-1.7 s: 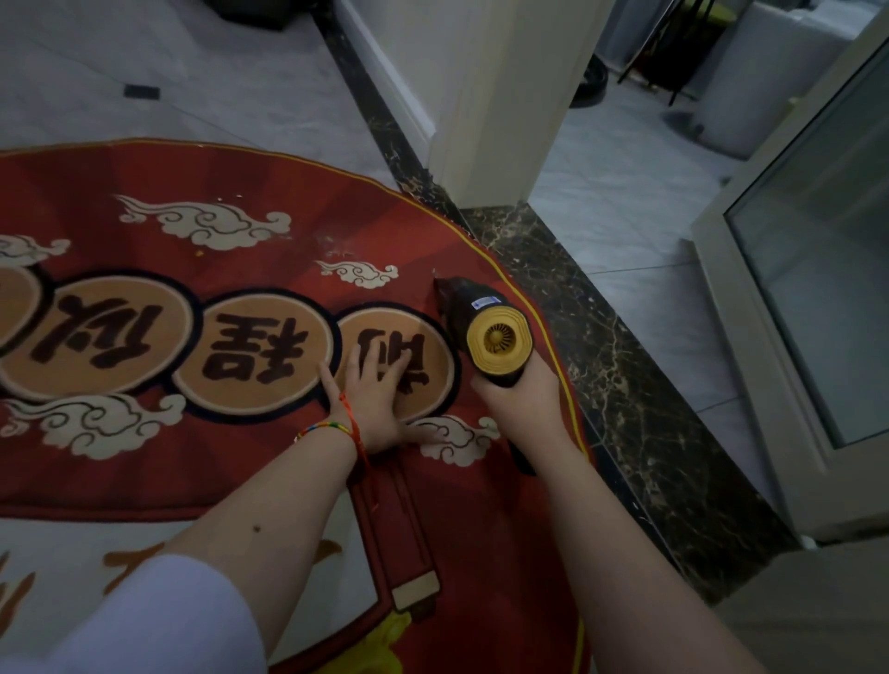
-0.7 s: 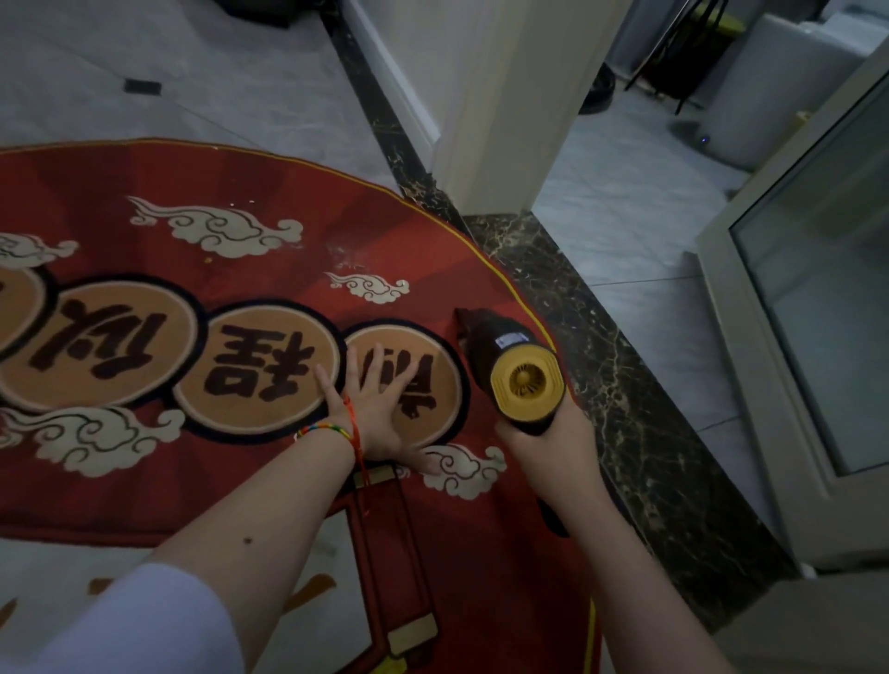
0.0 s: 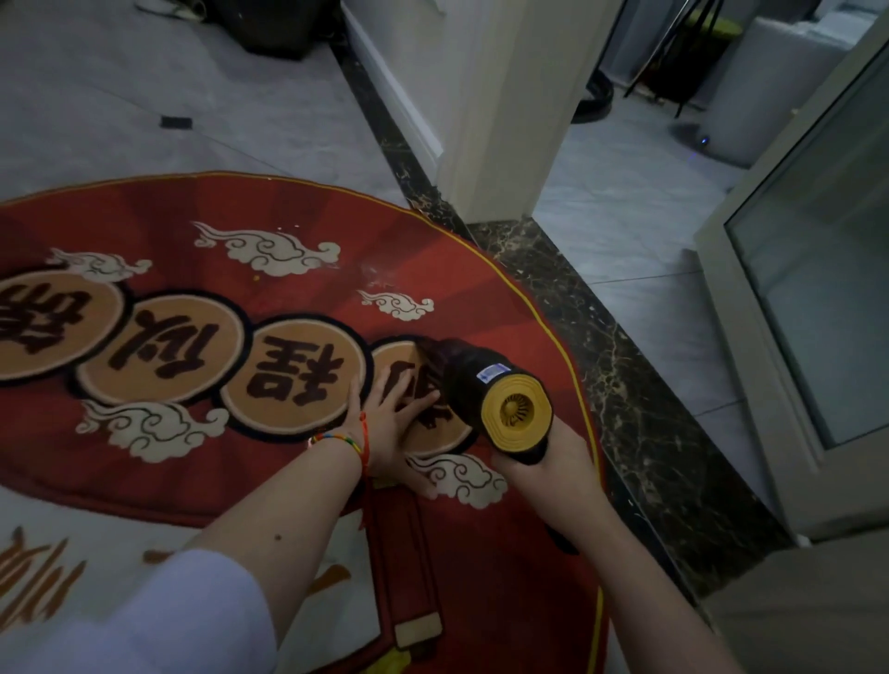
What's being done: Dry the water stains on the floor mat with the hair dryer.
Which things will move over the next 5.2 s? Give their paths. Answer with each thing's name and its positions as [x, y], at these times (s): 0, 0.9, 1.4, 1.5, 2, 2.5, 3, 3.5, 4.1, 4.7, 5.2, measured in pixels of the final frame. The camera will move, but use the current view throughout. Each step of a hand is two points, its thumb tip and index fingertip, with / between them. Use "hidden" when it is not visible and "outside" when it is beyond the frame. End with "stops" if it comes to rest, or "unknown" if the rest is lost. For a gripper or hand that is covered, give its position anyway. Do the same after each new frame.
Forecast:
black and yellow hair dryer: [496, 397] [449, 347] [474, 358] [479, 371] [485, 408] [475, 427] [444, 403] [431, 384] [446, 394] [455, 375] [456, 381]
left hand: [434, 491]/[433, 389] [370, 411]/[293, 336] [308, 482]/[278, 365] [289, 502]/[267, 377] [420, 459]/[374, 373] [370, 537]/[342, 411] [405, 466]/[364, 381] [402, 448]/[356, 364] stops
right hand: [490, 452]/[499, 431] [434, 389]/[448, 363] [464, 414]/[480, 399] [470, 429]/[485, 413] [477, 470]/[486, 445] [476, 496]/[487, 481] [436, 460]/[449, 434] [424, 437]/[434, 405] [438, 454]/[447, 430] [444, 436]/[453, 411] [449, 440]/[458, 409]

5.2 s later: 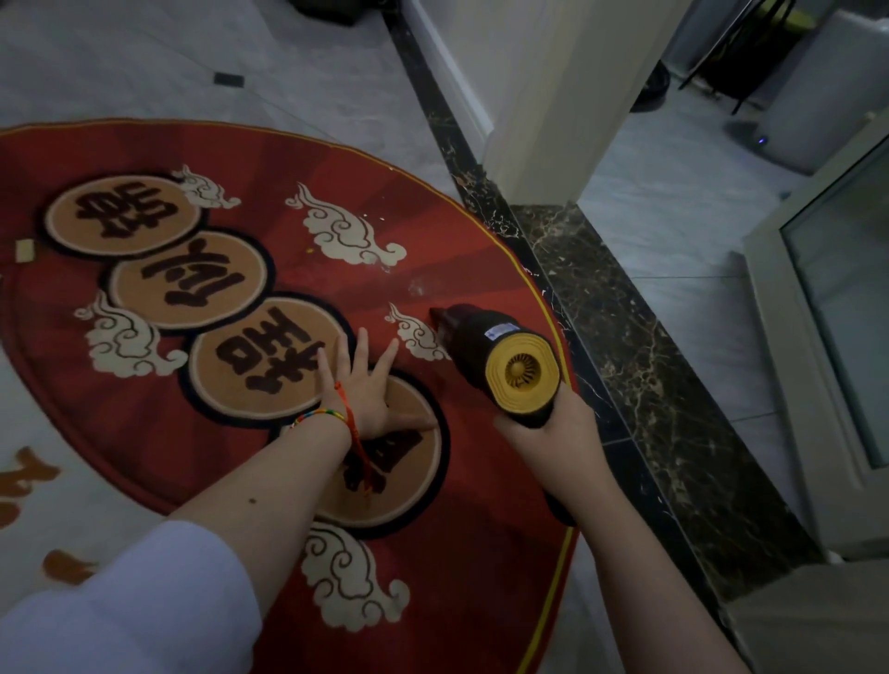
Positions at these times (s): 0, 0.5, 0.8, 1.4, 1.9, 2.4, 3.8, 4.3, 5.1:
black and yellow hair dryer: [503, 357] [492, 342] [480, 329] [502, 336] [497, 319] [467, 305] [440, 284] [459, 300] [365, 259]
left hand: [438, 420]/[394, 335] [440, 394]/[397, 319] [440, 396]/[397, 319] [441, 395]/[398, 319] [440, 395]/[398, 319] [422, 368]/[382, 306] [411, 357]/[367, 298] [412, 358]/[367, 299] [348, 328]/[309, 286]
right hand: [491, 415]/[503, 386] [484, 400]/[493, 375] [473, 386]/[484, 365] [488, 388]/[499, 370] [482, 370]/[496, 352] [462, 358]/[472, 338] [432, 333]/[446, 315] [447, 348]/[459, 324] [372, 315]/[377, 295]

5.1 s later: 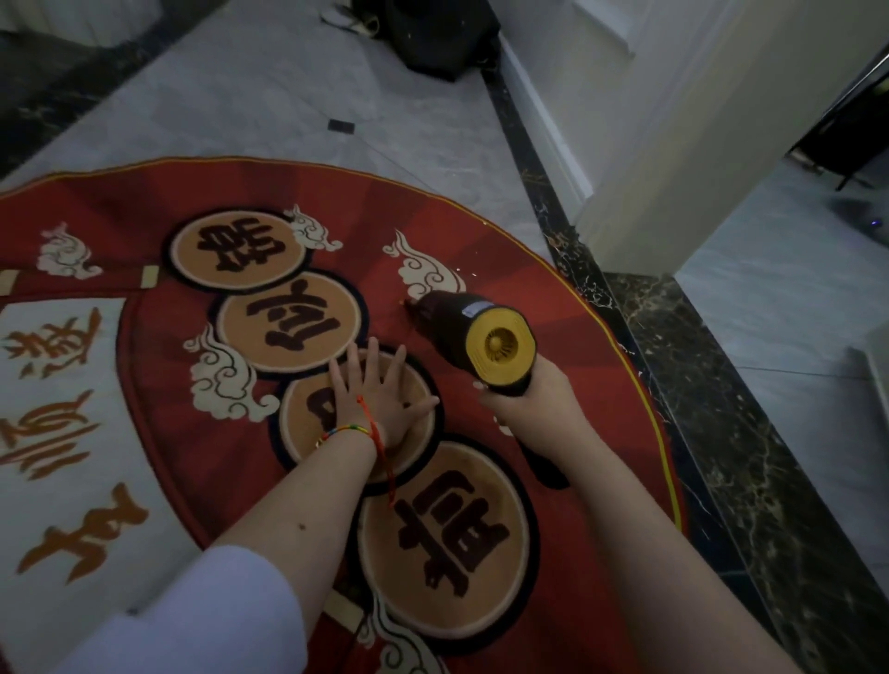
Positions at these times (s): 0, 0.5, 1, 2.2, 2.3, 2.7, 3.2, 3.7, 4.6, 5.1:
black and yellow hair dryer: [481, 335] [484, 313] [531, 315] [496, 315] [491, 311] [485, 308] [537, 319] [537, 306] [452, 266] [432, 245]
left hand: [437, 392]/[400, 341] [436, 381]/[405, 335] [448, 354]/[426, 312] [449, 352]/[425, 312] [450, 350]/[424, 312] [448, 353]/[425, 312] [451, 355]/[432, 314] [456, 352]/[428, 311] [448, 345]/[402, 305] [447, 348]/[403, 303]
right hand: [478, 394]/[491, 377] [477, 365]/[493, 353] [519, 358]/[537, 346] [489, 367]/[499, 351] [487, 361]/[499, 348] [481, 360]/[493, 346] [522, 366]/[536, 352] [526, 350]/[539, 334] [450, 313]/[462, 298] [427, 287]/[437, 271]

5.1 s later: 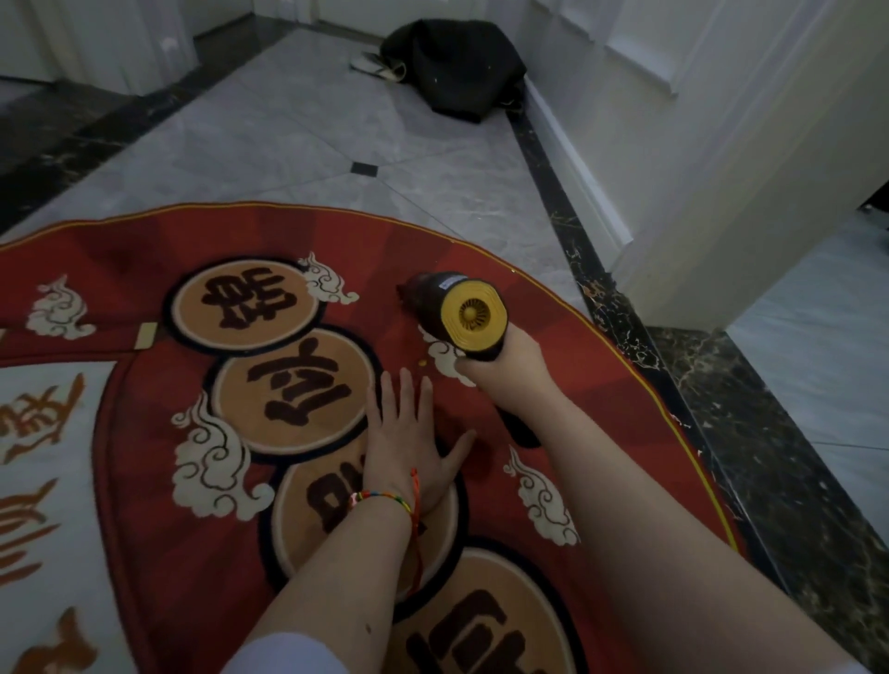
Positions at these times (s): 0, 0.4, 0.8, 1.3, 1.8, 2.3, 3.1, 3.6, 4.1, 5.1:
black and yellow hair dryer: [460, 310] [472, 335] [484, 314] [485, 293] [474, 303] [535, 314] [503, 286] [494, 260] [486, 252] [406, 282]
left hand: [473, 427]/[424, 369] [448, 410]/[423, 375] [442, 389]/[420, 388] [451, 391]/[437, 345] [452, 392]/[437, 346] [456, 402]/[452, 355] [458, 396]/[447, 351] [459, 399]/[446, 348] [457, 398]/[445, 349] [394, 359]/[365, 342]
right hand: [452, 359]/[464, 339] [467, 383]/[480, 363] [477, 364]/[489, 347] [478, 341]/[488, 327] [471, 350]/[481, 333] [518, 353]/[535, 334] [494, 325]/[505, 306] [479, 298]/[493, 284] [476, 292]/[488, 278] [404, 332]/[413, 311]

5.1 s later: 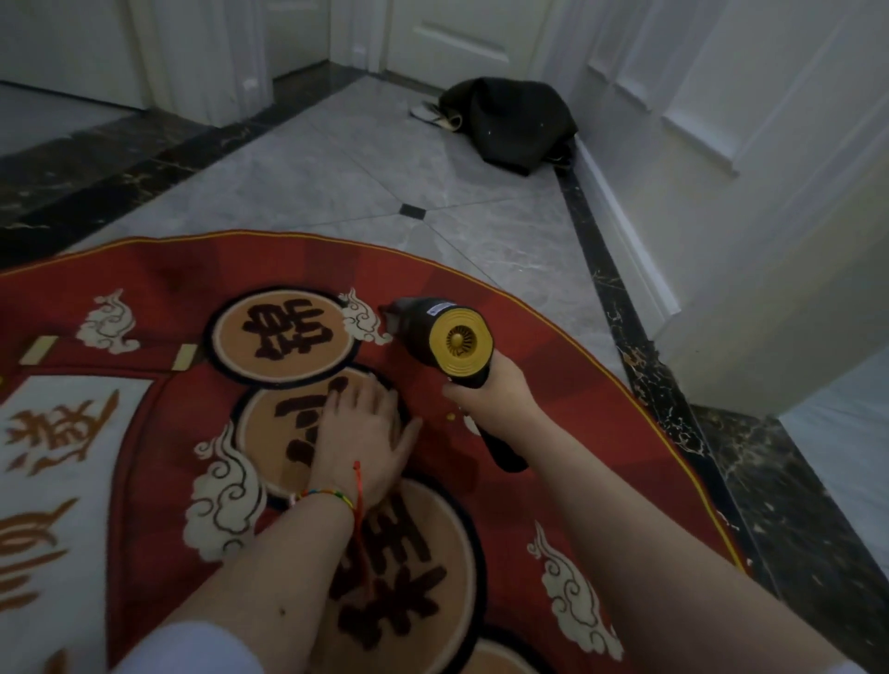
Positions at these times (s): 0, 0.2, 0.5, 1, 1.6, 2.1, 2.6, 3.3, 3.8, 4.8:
black and yellow hair dryer: [444, 336] [420, 312] [391, 280] [388, 300] [450, 515] [396, 596] outside outside outside outside
left hand: [422, 416]/[393, 390] [363, 414]/[345, 373] [365, 414]/[346, 374] [360, 407]/[340, 372] [322, 493]/[310, 446] [235, 628]/[231, 567] outside/[179, 655] outside outside outside
right hand: [436, 388]/[448, 367] [417, 357]/[425, 334] [383, 321]/[396, 303] [377, 344]/[386, 328] [448, 597]/[469, 576] outside/[397, 646] outside outside outside outside

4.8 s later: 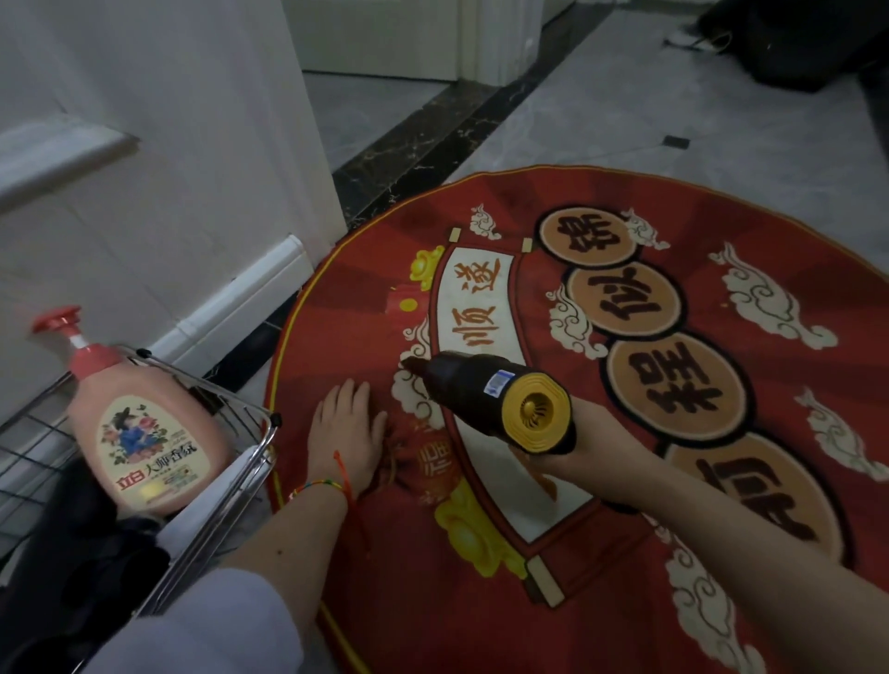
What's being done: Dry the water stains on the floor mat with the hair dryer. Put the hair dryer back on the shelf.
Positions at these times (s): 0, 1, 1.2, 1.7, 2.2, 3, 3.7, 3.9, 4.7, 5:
black and yellow hair dryer: [500, 397] [561, 390] [556, 339] [510, 248] [321, 223] outside outside outside outside outside
left hand: [380, 409]/[362, 382] [391, 406]/[388, 385] [420, 349]/[422, 354] [489, 172]/[496, 227] [349, 146]/[321, 186] [25, 386]/[54, 413] outside/[23, 476] outside outside outside
right hand: [523, 457]/[517, 423] [571, 459]/[601, 462] [570, 416]/[598, 408] [533, 300]/[554, 262] [360, 274]/[369, 221] [31, 538]/outside [77, 651]/[34, 540] [70, 630]/[61, 542] [50, 620]/[6, 574] [58, 567]/[2, 537]

